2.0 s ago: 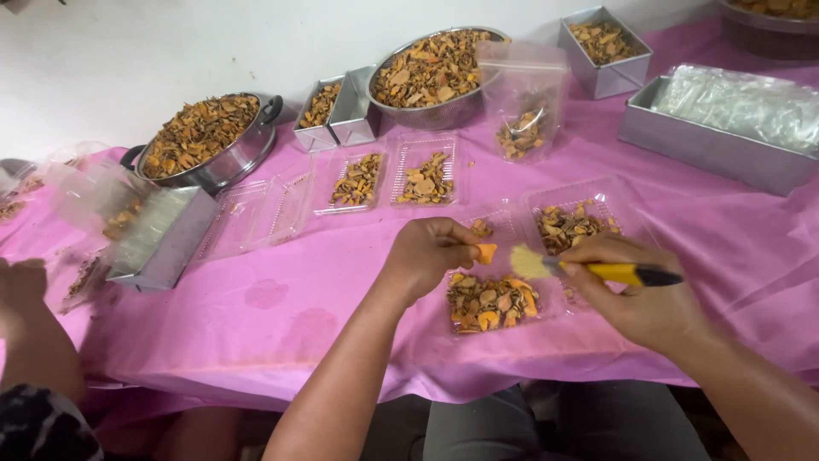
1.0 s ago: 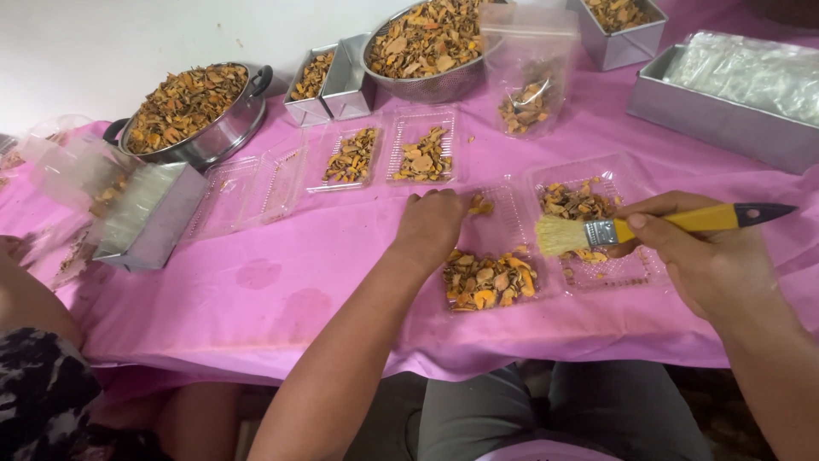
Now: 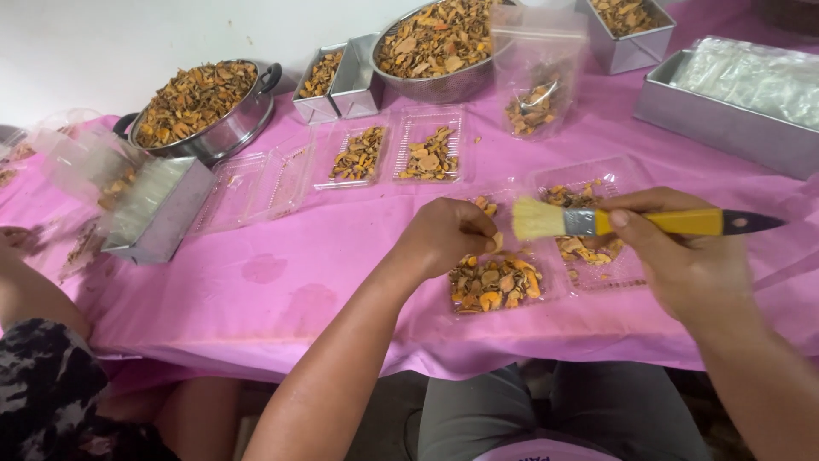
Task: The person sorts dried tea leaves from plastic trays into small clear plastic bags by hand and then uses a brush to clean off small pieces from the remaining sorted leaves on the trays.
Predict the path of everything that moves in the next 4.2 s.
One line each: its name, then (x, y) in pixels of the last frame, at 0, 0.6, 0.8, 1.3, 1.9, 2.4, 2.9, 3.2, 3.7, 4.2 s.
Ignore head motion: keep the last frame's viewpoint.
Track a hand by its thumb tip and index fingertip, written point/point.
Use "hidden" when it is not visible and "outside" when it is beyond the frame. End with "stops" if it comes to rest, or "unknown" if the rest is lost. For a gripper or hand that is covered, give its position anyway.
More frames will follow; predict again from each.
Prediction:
yellow-handled paintbrush: (644, 222) (580, 263) (598, 224) (622, 198) (661, 211) (648, 220) (595, 248) (591, 227) (651, 221) (650, 228)
pale dried slice: (496, 241) (480, 222) (485, 224) (486, 218) hidden hidden hidden hidden hidden hidden
small dried orange slice: hidden hidden hidden hidden hidden hidden (487, 236) (483, 218) hidden hidden
left hand: (488, 245)/(497, 237) (481, 230)/(478, 217) (482, 233)/(481, 219) (485, 225)/(485, 214) (454, 209)/(458, 209) (472, 262)/(491, 259) (484, 245)/(489, 240) (477, 226)/(483, 219) (435, 203)/(446, 195) (499, 276)/(525, 274)
right hand: (614, 218)/(601, 204) (556, 262)/(550, 255) (579, 219)/(569, 207) (612, 190)/(609, 196) (640, 205)/(638, 201) (624, 216)/(614, 206) (571, 251)/(563, 235) (569, 226)/(558, 216) (621, 216)/(615, 209) (618, 223)/(615, 215)

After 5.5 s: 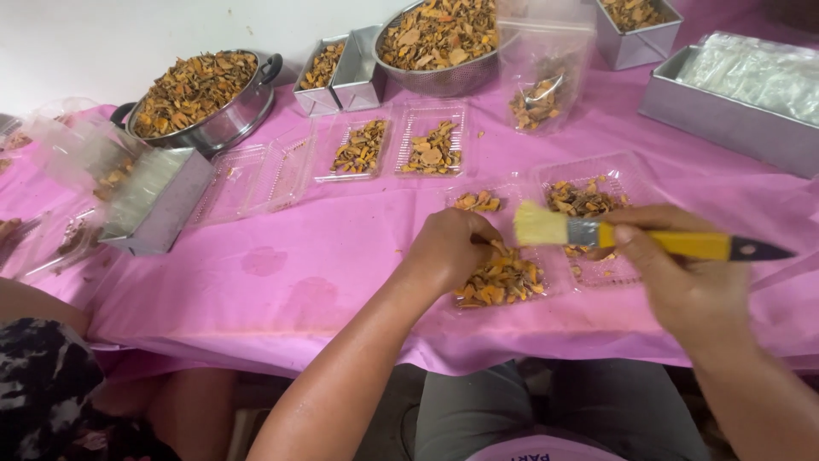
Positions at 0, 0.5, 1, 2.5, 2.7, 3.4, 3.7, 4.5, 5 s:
yellow-handled paintbrush: (650, 239) (594, 251) (611, 249) (668, 238) (668, 242) (648, 240) (617, 260) (630, 234) (591, 251)
narrow dried orange slice: hidden hidden hidden hidden hidden (509, 245) (505, 238) (497, 234) (488, 193)
left hand: (484, 250)/(503, 246) (485, 241)/(492, 223) (493, 234)/(492, 222) (472, 248)/(506, 237) (491, 260)/(504, 270) (490, 255)/(511, 230) (500, 256)/(501, 206) (494, 221)/(482, 183) (491, 203)/(481, 174)
right hand: (617, 237)/(609, 219) (567, 249)/(562, 230) (588, 241)/(576, 234) (639, 230)/(631, 223) (638, 232)/(629, 226) (616, 235)/(611, 220) (590, 259)/(580, 250) (603, 230)/(596, 214) (567, 247)/(564, 236)

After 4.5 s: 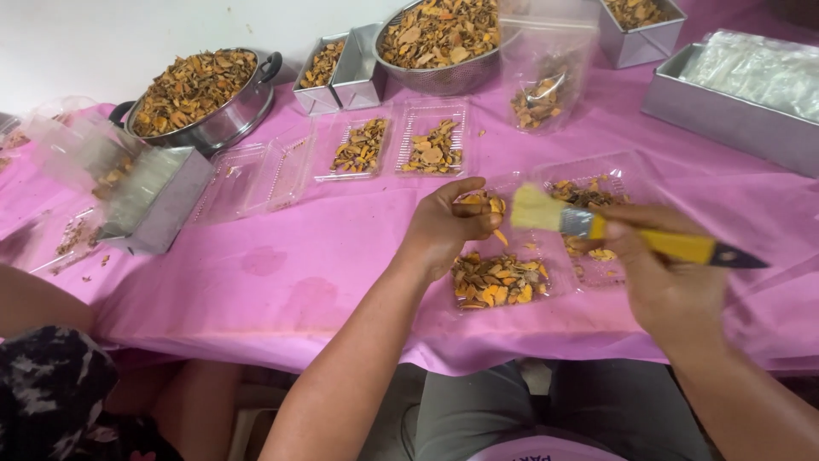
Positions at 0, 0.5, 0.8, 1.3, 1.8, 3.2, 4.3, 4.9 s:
yellow-handled paintbrush: (635, 236) (594, 253) (656, 246) (671, 255) (674, 268) (601, 269) (672, 246) (679, 253)
narrow dried orange slice: (499, 234) (490, 193) hidden hidden hidden hidden hidden hidden
left hand: (496, 221)/(484, 183) (493, 203)/(483, 174) (463, 193)/(473, 165) (481, 212)/(488, 213) (526, 297)/(516, 297) (493, 250)/(502, 255) (451, 201)/(462, 197) (453, 221)/(474, 220)
right hand: (607, 231)/(600, 215) (570, 249)/(567, 237) (628, 241)/(622, 226) (642, 247)/(636, 235) (640, 259)/(636, 243) (571, 269)/(564, 250) (650, 238)/(644, 228) (651, 243)/(639, 237)

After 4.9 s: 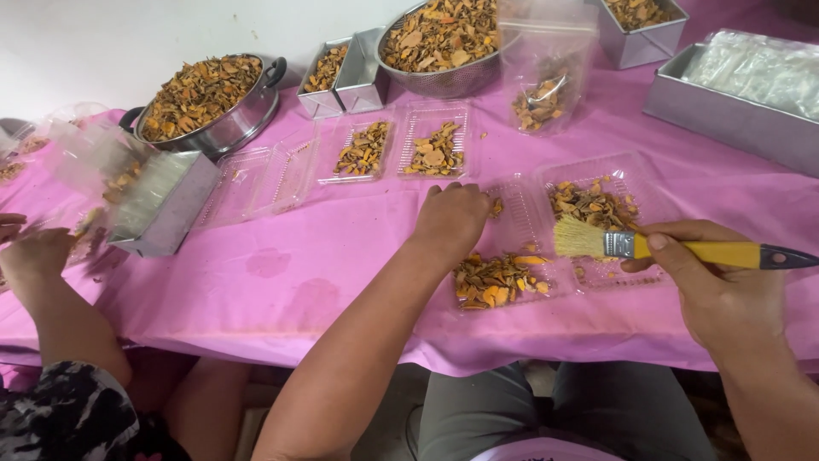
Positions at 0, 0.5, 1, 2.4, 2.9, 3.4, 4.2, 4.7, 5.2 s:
yellow-handled paintbrush: (682, 250) (670, 254) (665, 258) (608, 279) (625, 273) (645, 231) (629, 251) (599, 263) (687, 272)
large dried orange slice: hidden hidden hidden (501, 251) (500, 242) (499, 235) (491, 222) (489, 219) hidden
left hand: (457, 220)/(478, 219) (463, 285)/(467, 292) (462, 279)/(474, 289) (491, 260)/(501, 255) (494, 252)/(497, 243) (501, 242)/(497, 237) (493, 228)/(488, 225) (488, 234)/(489, 227) (461, 195)/(472, 196)
right hand: (654, 239)/(642, 233) (643, 246)/(636, 236) (636, 253)/(626, 240) (582, 276)/(575, 267) (594, 274)/(585, 261) (632, 226)/(629, 211) (604, 246)/(598, 225) (578, 262)/(568, 244) (657, 262)/(644, 248)

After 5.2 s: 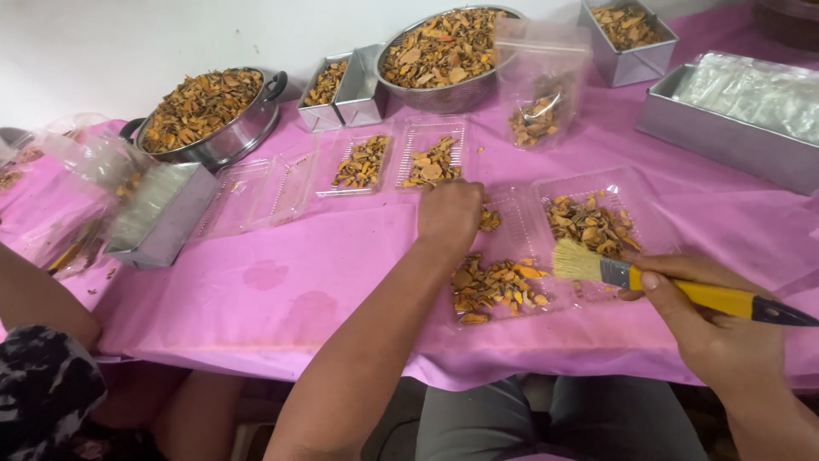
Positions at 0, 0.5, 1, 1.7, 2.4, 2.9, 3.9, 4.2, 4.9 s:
yellow-handled paintbrush: (678, 288) (681, 289) (674, 293) (591, 308) (570, 292) (646, 294) (660, 296) (655, 297) (633, 304)
small dried orange slice: hidden hidden hidden (491, 268) (493, 238) hidden hidden hidden hidden
left hand: (458, 209)/(469, 211) (465, 229)/(485, 224) (492, 287)/(498, 297) (494, 272)/(498, 242) (484, 265)/(484, 228) (440, 216)/(477, 186) (477, 286)/(489, 296) (493, 281)/(517, 288) (449, 283)/(480, 273)
right hand: (649, 277)/(636, 264) (649, 279)/(639, 265) (640, 285)/(629, 266) (564, 306)/(553, 292) (544, 288)/(543, 274) (613, 284)/(604, 271) (627, 285)/(619, 270) (626, 286)/(617, 271) (604, 293)/(603, 279)

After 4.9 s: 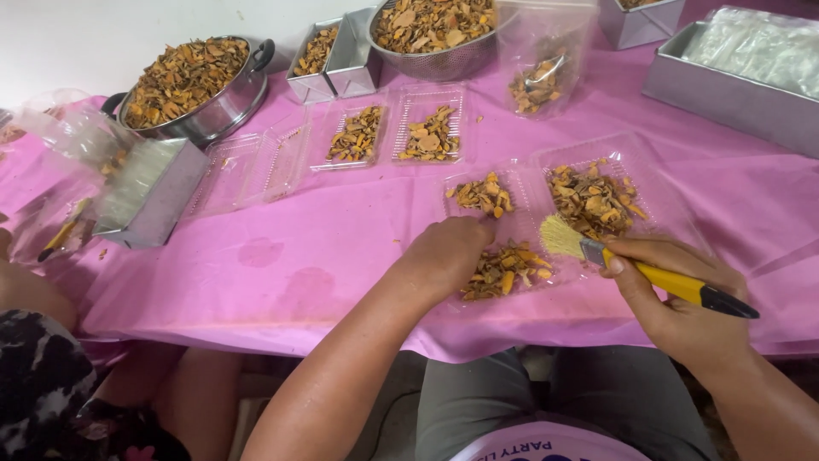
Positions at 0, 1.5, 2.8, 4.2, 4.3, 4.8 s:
yellow-handled paintbrush: (642, 271) (654, 271) (631, 258) (675, 267) (672, 268) (666, 269)
dried orange slice: hidden (506, 247) (474, 180) hidden hidden hidden
left hand: (450, 255)/(482, 244) (495, 250)/(510, 229) (478, 191)/(475, 170) (502, 279)/(529, 264) (494, 278)/(523, 272) (485, 268)/(494, 272)
right hand: (613, 261)/(611, 246) (617, 259)/(608, 243) (605, 257)/(594, 241) (644, 260)/(631, 245) (639, 260)/(628, 247) (635, 263)/(625, 248)

